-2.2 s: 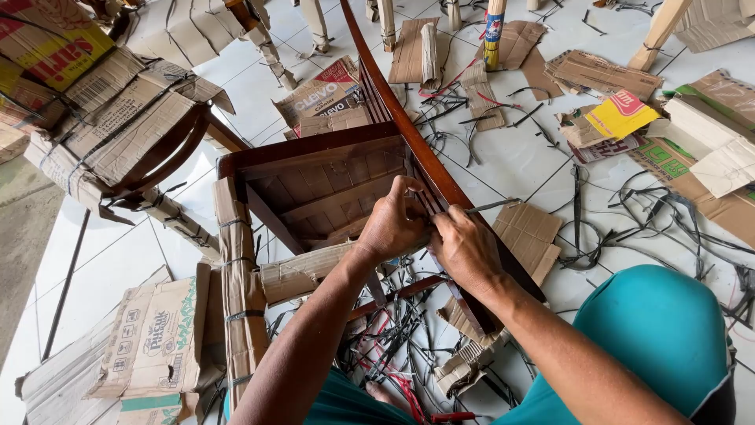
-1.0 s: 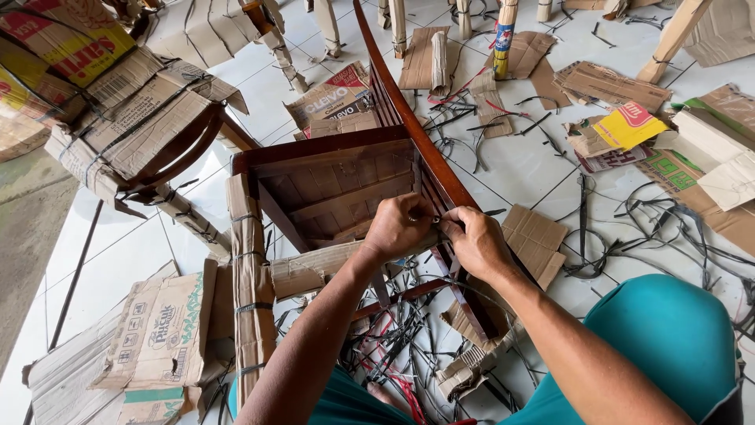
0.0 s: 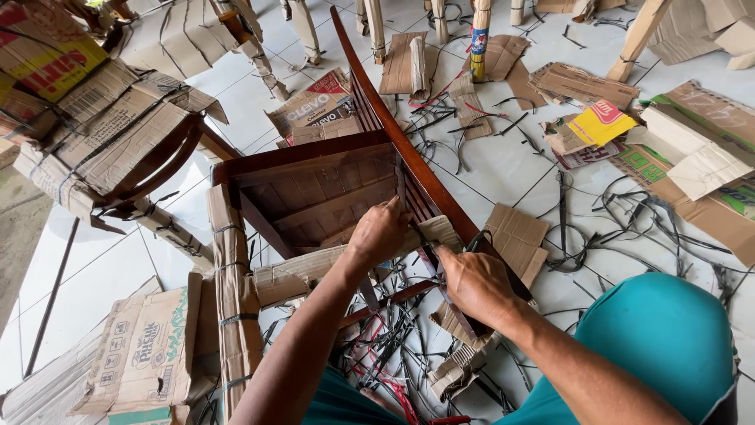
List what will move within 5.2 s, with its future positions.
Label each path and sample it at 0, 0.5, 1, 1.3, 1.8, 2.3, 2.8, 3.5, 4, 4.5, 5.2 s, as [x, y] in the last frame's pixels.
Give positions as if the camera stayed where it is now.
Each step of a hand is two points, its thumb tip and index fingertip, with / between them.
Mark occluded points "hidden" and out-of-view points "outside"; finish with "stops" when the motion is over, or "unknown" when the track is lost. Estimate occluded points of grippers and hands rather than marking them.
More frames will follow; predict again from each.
red-handled scissors: [449, 420] [449, 420] [449, 420] [449, 420] [449, 420] [449, 420] [449, 420] [463, 364] [472, 325] [452, 288] [437, 277]
thin black plastic tie strip: [427, 244] [429, 247] [427, 246] [427, 245] [428, 248] [423, 261] [420, 267] [418, 263] [417, 265] [420, 267] [432, 273]
left hand: [408, 224]/[402, 214] [426, 230]/[408, 229] [415, 229]/[412, 230] [413, 228]/[416, 221] [407, 206]/[399, 222] [421, 267]/[416, 273] [417, 261]/[419, 266] [415, 262]/[417, 266] [412, 264]/[414, 273] [417, 270]/[421, 277] [454, 275]/[462, 275]
right hand: [452, 274]/[442, 264] [450, 272]/[442, 268] [452, 274]/[437, 263] [449, 268]/[434, 262] [445, 277]/[445, 296] [432, 343]/[446, 354] [450, 403]/[451, 399] outside/[454, 390] [494, 350]/[477, 325] [440, 302]/[431, 294] [458, 271]/[439, 302]

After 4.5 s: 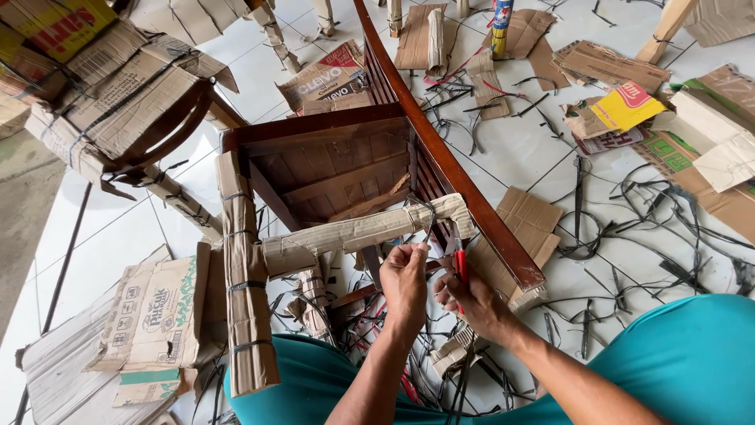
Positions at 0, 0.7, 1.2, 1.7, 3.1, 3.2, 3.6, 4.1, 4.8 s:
red-handled scissors: [460, 260] [445, 251] [438, 244] [438, 243] [430, 253] [431, 252] [436, 256] [438, 256] [446, 252]
left hand: [424, 244]/[428, 251] [462, 248]/[470, 249] [441, 244]/[448, 264] [436, 246]/[452, 259] [427, 249]/[445, 262] [427, 249]/[442, 267] [434, 252]/[447, 272] [435, 255]/[446, 268] [434, 255]/[438, 269]
right hand: [446, 276]/[437, 269] [466, 247]/[445, 277] [446, 263]/[451, 269] [441, 268]/[454, 272] [438, 267]/[443, 261] [438, 265]/[443, 258] [438, 251]/[436, 239] [436, 255]/[432, 245] [445, 258]/[439, 256]

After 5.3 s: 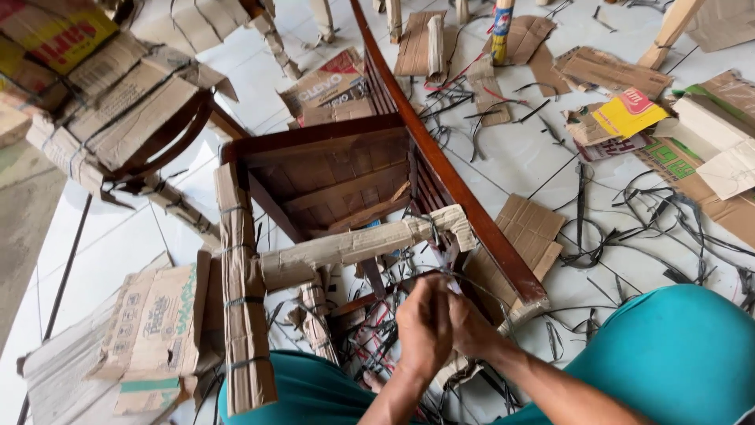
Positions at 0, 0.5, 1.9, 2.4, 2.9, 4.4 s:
red-handled scissors: [454, 327] [461, 382] [449, 383] stops
thin black plastic tie strip: [436, 273] [415, 274] [295, 257] [283, 289] [289, 275] [400, 267]
left hand: [439, 288]/[451, 286] [397, 286]/[398, 278] [311, 271]/[311, 266] [310, 294]/[323, 294] [301, 272]/[311, 271] [400, 276]/[388, 268]
right hand: [428, 303]/[421, 288] [452, 360]/[451, 348] [303, 278]/[302, 237] [306, 266]/[301, 249] [313, 281]/[296, 250] [547, 262]/[544, 265]

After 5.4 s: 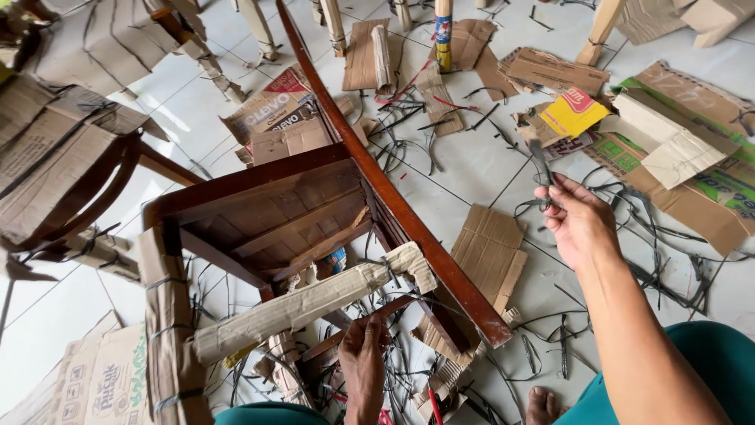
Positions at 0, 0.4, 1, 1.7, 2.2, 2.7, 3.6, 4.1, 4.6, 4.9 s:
long black plastic tie strip: [544, 177] [344, 337] [380, 351] [385, 360] [384, 355] [392, 370] [335, 373] [425, 404] [390, 313] [393, 318]
left hand: [374, 317]/[387, 324] [351, 341]/[376, 328] [380, 361]/[397, 356] [376, 350]/[381, 346] [379, 351]/[385, 353] [290, 349]/[290, 352] [304, 347]/[308, 350] [295, 339]/[293, 331] [277, 333]/[286, 333] [275, 340]/[270, 329]
right hand: [550, 192]/[546, 178] [395, 415]/[381, 395] [383, 334]/[386, 313] [386, 355]/[399, 366] [391, 350]/[401, 358] [412, 378]/[419, 385] [322, 386]/[314, 370] [333, 372]/[334, 390] [261, 337]/[248, 301] [265, 334]/[256, 311]

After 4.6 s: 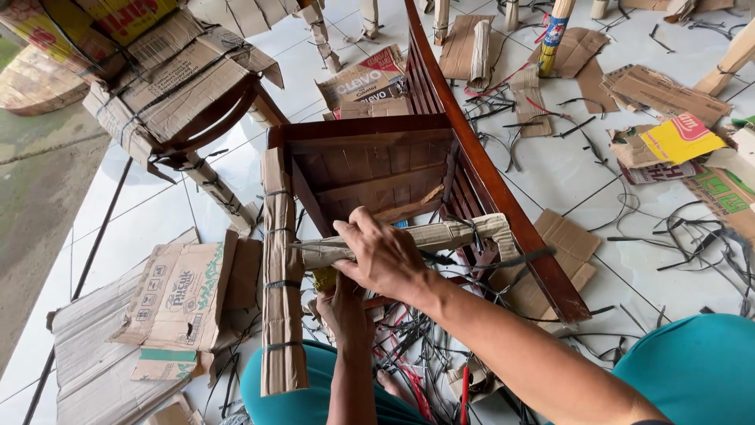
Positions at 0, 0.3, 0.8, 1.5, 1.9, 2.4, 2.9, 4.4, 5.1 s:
long black plastic tie strip: [454, 269] [457, 274] [472, 272] [472, 276] [433, 291] [475, 344] [465, 336] [385, 323] [472, 291]
left hand: [347, 267]/[352, 270] [348, 269]/[344, 260] [345, 269]/[348, 264] [335, 255]/[323, 253] [335, 256]/[337, 265] [338, 255]/[339, 265] [337, 258]/[356, 272] [337, 255]/[354, 277] [338, 265]/[353, 275]
right hand: [343, 260]/[338, 226] [344, 260]/[341, 238] [359, 261]/[336, 228] [345, 255]/[340, 235] [378, 298]/[377, 320] [361, 300]/[355, 318] [341, 295]/[341, 314] [327, 221]/[339, 234] [329, 249]/[337, 255]

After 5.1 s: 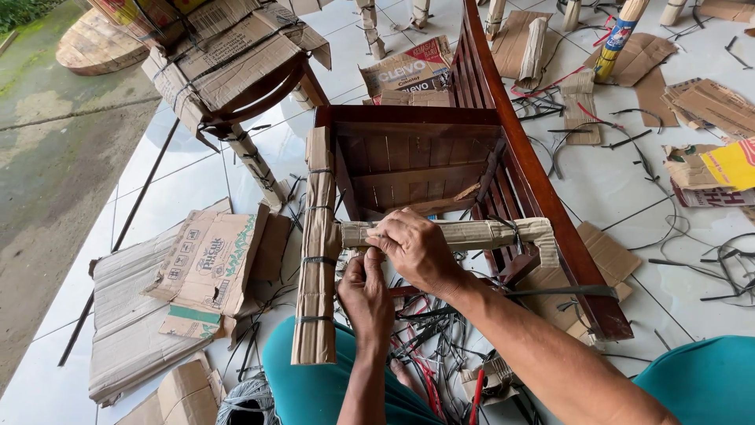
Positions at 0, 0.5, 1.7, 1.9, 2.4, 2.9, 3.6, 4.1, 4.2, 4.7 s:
long black plastic tie strip: [507, 294] [430, 284] [431, 274] [409, 272] [376, 232] [372, 230] [373, 228] [373, 229] [375, 228] [367, 234]
left hand: [373, 251]/[385, 263] [388, 234]/[401, 239] [376, 209]/[361, 226] [374, 213]/[366, 227] [379, 213]/[382, 220] [372, 210]/[373, 222] [371, 212]/[374, 221] [367, 214]/[372, 220] [368, 220]/[375, 227] [375, 218]/[380, 230]
right hand: [368, 234]/[375, 241] [380, 227]/[383, 238] [452, 302]/[452, 281] [474, 387]/[472, 336] [420, 251]/[427, 232] [376, 217]/[365, 198] [375, 206]/[375, 211] [384, 210]/[385, 222] [383, 214]/[386, 227] [376, 244]/[380, 248]

